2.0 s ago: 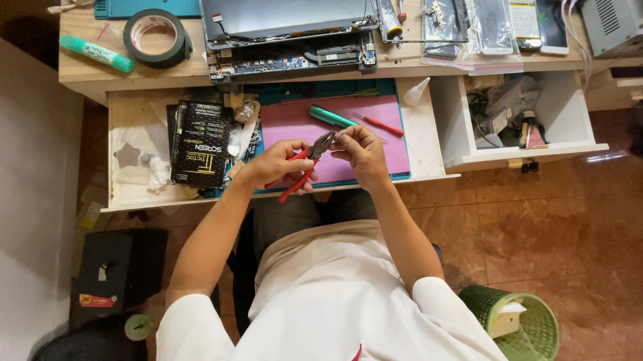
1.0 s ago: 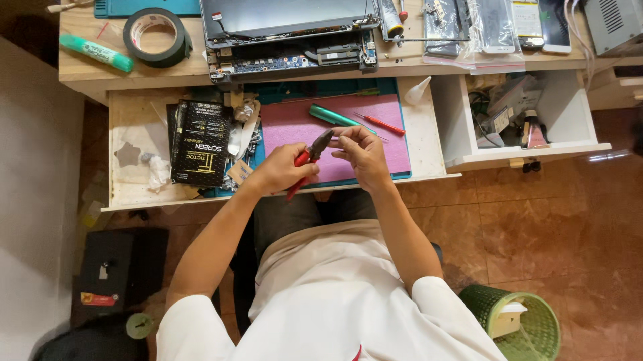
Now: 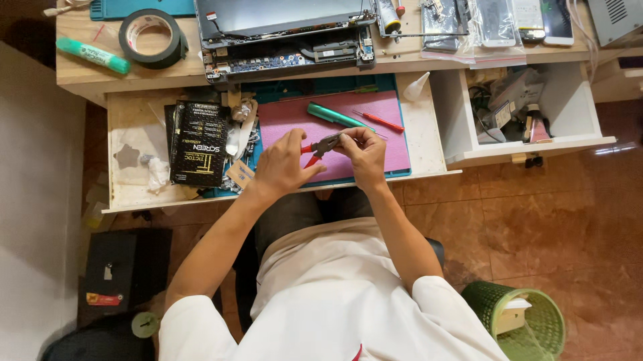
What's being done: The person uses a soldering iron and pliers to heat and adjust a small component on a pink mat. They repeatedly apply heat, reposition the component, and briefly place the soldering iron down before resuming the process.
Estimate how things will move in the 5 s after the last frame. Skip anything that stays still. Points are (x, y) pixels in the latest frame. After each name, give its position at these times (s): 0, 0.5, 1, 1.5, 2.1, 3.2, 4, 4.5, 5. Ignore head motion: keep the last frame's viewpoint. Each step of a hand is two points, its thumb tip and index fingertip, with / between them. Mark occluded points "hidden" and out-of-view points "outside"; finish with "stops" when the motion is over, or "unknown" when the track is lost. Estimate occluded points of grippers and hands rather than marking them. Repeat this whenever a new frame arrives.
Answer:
red-handled pliers: (315, 150) (312, 155) (311, 156) (311, 156) (312, 158) (308, 160) stops
green soldering iron: (336, 116) (336, 116) (336, 116) (336, 116) (336, 116) (336, 116) (332, 116) (370, 89) (395, 118)
left hand: (323, 169)/(304, 142) (316, 170)/(303, 159) (315, 170)/(303, 159) (314, 172)/(305, 159) (312, 173)/(302, 157) (305, 182)/(301, 166) (299, 175)/(304, 170) stops
right hand: (343, 135)/(342, 133) (341, 137)/(341, 135) (338, 138)/(339, 134) (338, 137)/(343, 129) (337, 140)/(348, 124) (341, 139)/(348, 125) (334, 127)/(334, 109) (371, 96)/(369, 79) (399, 103)/(397, 89)

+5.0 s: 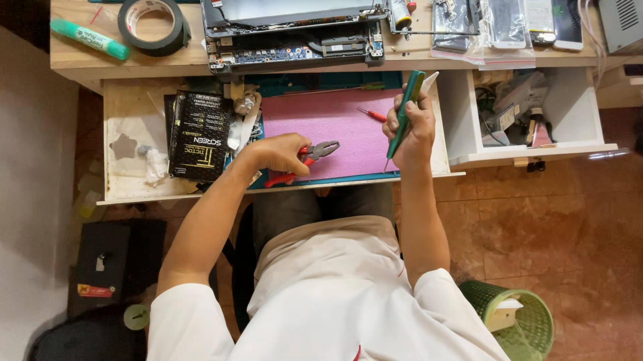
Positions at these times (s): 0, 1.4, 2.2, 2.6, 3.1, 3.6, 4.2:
green soldering iron: (404, 117) (391, 130) stops
right hand: (408, 103)/(407, 88) (376, 127)/(379, 127) (374, 127)/(377, 131) stops

